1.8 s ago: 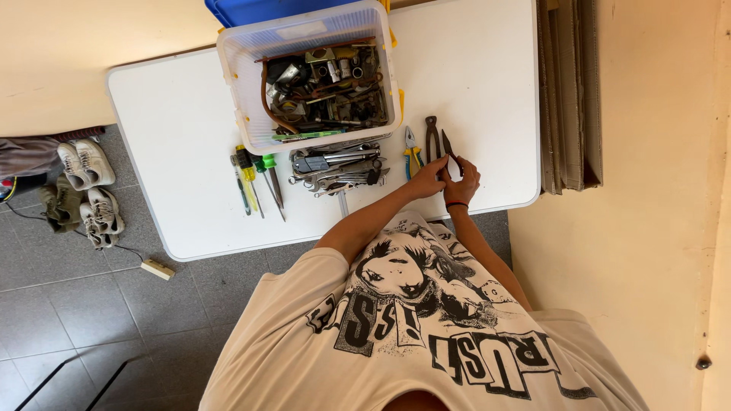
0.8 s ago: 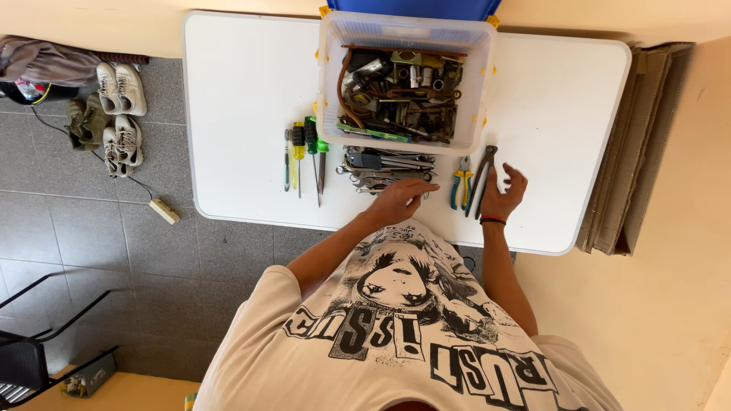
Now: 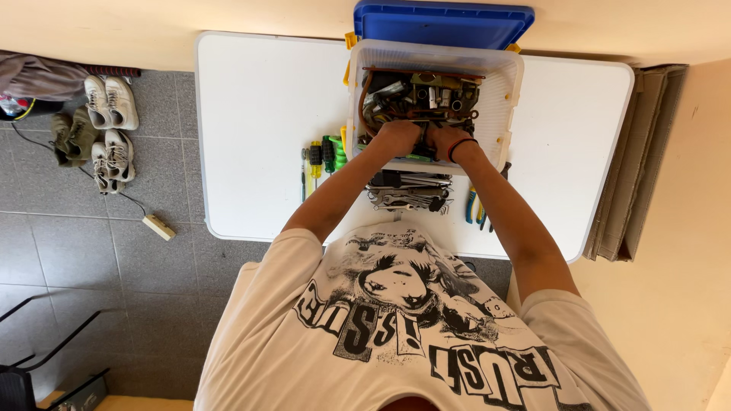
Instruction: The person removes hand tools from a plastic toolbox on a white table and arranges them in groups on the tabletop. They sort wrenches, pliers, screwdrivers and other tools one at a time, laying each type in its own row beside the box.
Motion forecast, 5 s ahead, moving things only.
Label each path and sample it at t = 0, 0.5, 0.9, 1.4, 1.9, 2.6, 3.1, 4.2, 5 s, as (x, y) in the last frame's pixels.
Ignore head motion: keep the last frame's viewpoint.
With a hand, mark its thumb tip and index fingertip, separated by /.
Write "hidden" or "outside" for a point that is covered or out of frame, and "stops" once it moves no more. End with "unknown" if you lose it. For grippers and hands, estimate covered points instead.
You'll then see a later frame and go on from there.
small steel wrench: hidden (433, 127) (423, 183) (410, 204) (407, 203) hidden hidden hidden hidden
green toothbrush: (395, 150) (395, 150) (395, 150) (395, 150) (395, 150) (395, 150) (408, 155) (404, 123) (313, 174)
left hand: (406, 145)/(405, 145) (421, 134)/(425, 125) (399, 185)/(401, 178) (385, 208)/(390, 204) (383, 209)/(388, 207) (414, 187)/(417, 176) (391, 139)/(393, 139) (407, 133)/(408, 122) (320, 188)/(314, 178)
right hand: (439, 156)/(433, 146) (449, 137)/(444, 129) (444, 192)/(444, 180) (428, 213)/(432, 206) (424, 212)/(427, 210) (437, 184)/(440, 180) (445, 155)/(441, 149) (434, 148)/(436, 141) (333, 222)/(329, 192)

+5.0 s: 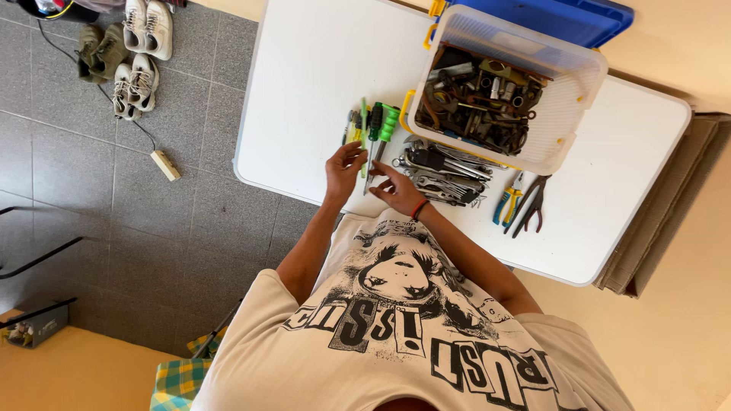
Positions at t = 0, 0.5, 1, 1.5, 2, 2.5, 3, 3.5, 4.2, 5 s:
green toothbrush: (363, 138) (347, 144) (344, 150) stops
small black knobbed metal tool: hidden hidden hidden hidden hidden hidden (510, 122) (417, 128) (364, 105) (367, 99)
left hand: (365, 155)/(361, 144) (338, 162)/(336, 153) (378, 145)/(380, 137) (472, 127)/(483, 116) (487, 134)/(493, 124) (489, 147)/(488, 137) (503, 129)/(501, 109) (408, 128)/(403, 112) (360, 99)/(358, 94) (365, 98)/(352, 82)
right hand: (371, 191)/(373, 161) (341, 188)/(343, 158) (411, 173)/(407, 154) (521, 135)/(523, 121) (519, 145)/(512, 126) (499, 152)/(505, 141) (506, 136)/(517, 124) (418, 154)/(438, 121) (348, 132)/(376, 98) (349, 138)/(366, 103)

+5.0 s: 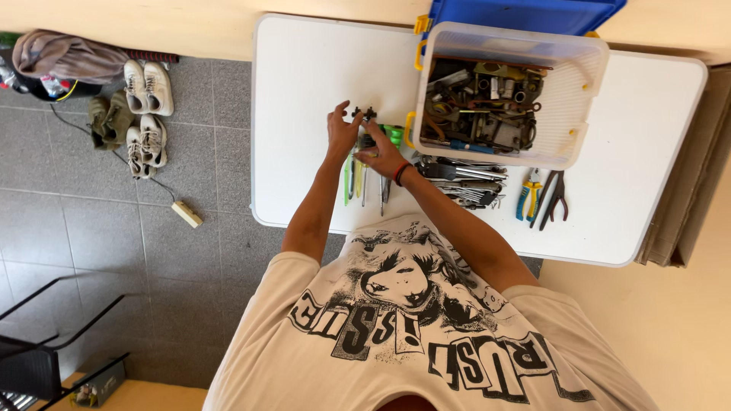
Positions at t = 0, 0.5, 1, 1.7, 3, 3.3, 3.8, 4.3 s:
left hand: (362, 113)/(347, 101) (436, 120)/(438, 110) (456, 107)/(470, 98) (449, 99)/(461, 81) (437, 198)/(440, 191) (421, 195)/(433, 189) (423, 197)/(433, 193) (447, 196)/(452, 188)
right hand: (355, 154)/(364, 118) (469, 138)/(468, 122) (523, 103)/(518, 100) (507, 102)/(507, 94) (483, 203)/(485, 200) (473, 199)/(476, 197) (475, 198)/(477, 193) (476, 193)/(478, 184)

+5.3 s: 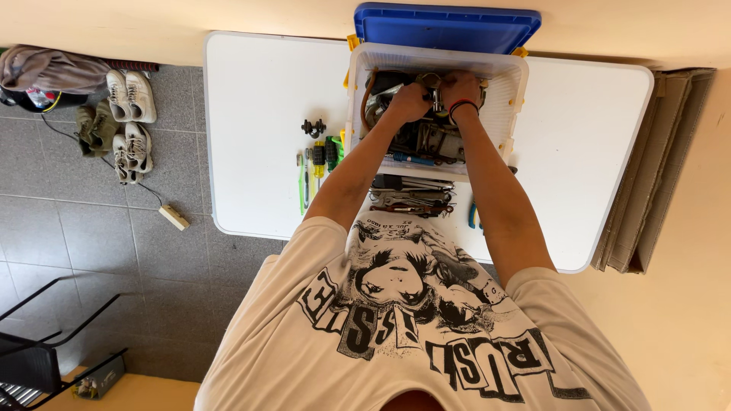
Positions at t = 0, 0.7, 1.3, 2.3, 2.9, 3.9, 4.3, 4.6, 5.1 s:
brass-colored ring clamp tool: (432, 81) (439, 99) (454, 195) (510, 142) stops
dark slim wrench: hidden hidden hidden hidden hidden hidden hidden (433, 114) (411, 190)
left hand: (433, 102)/(424, 97) (426, 113)/(417, 86) (439, 208)/(446, 180) (501, 187)/(491, 141) (488, 207)/(498, 184) (423, 130)/(428, 111) (426, 115)/(426, 111) (426, 119)/(428, 112) (398, 191)/(399, 184)
right hand: (439, 82)/(445, 83) (453, 100)/(460, 96) (460, 208)/(466, 185) (503, 148)/(513, 135) (504, 147)/(517, 134) (452, 129)/(450, 123) (453, 117)/(446, 113) (446, 122)/(446, 110) (427, 199)/(430, 187)

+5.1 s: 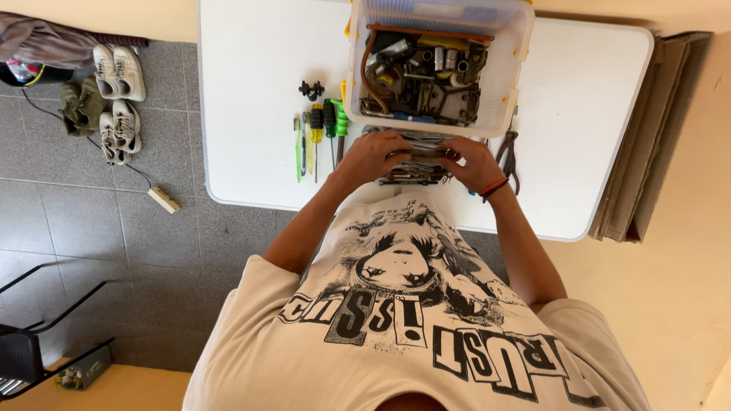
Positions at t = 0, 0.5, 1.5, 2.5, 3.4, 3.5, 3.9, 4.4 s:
dark slim wrench: (421, 153) (413, 168) (423, 173) hidden hidden hidden hidden hidden
small dark pliers: hidden hidden hidden hidden (450, 116) (446, 130) (438, 173) (485, 178)
left hand: (408, 156)/(408, 150) (400, 170)/(402, 165) (427, 128)/(429, 120) (431, 128)/(432, 120) (431, 128)/(429, 118) (428, 142)/(426, 134) (422, 189)/(421, 180) (479, 203)/(476, 193)
right hand: (436, 165)/(439, 153) (428, 174)/(430, 168) (462, 115)/(463, 110) (454, 127)/(456, 132) (462, 123)/(461, 106) (460, 134)/(462, 118) (450, 176)/(457, 158) (480, 178)/(484, 174)

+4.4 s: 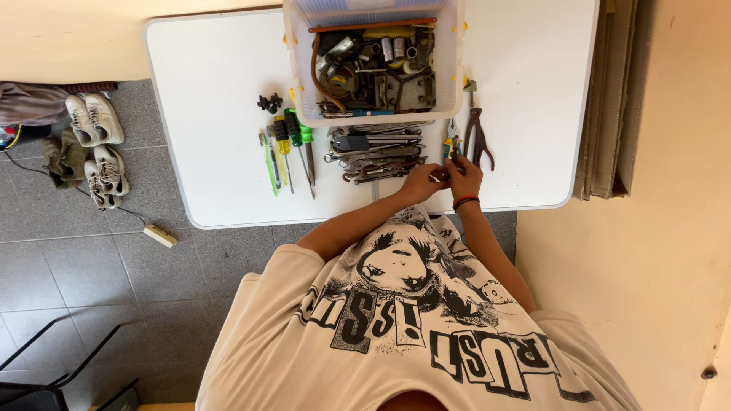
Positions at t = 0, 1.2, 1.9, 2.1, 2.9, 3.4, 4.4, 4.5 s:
curved brown hose: (314, 75) (314, 75) (316, 78) (318, 79) (320, 94) (258, 154) (253, 160) (255, 159)
left hand: (450, 184)/(447, 175) (401, 147)/(406, 130) (335, 98)/(336, 100) (339, 99)/(338, 100) (336, 135)/(311, 112) (270, 178)/(258, 165) (276, 165)/(265, 156) (287, 157)/(280, 148)
right hand: (446, 159)/(451, 154) (450, 110)/(453, 107) (371, 117)/(368, 105) (364, 116)/(363, 102) (364, 149)/(362, 138) (287, 206)/(279, 183) (325, 180)/(316, 160) (342, 167)/(335, 147)

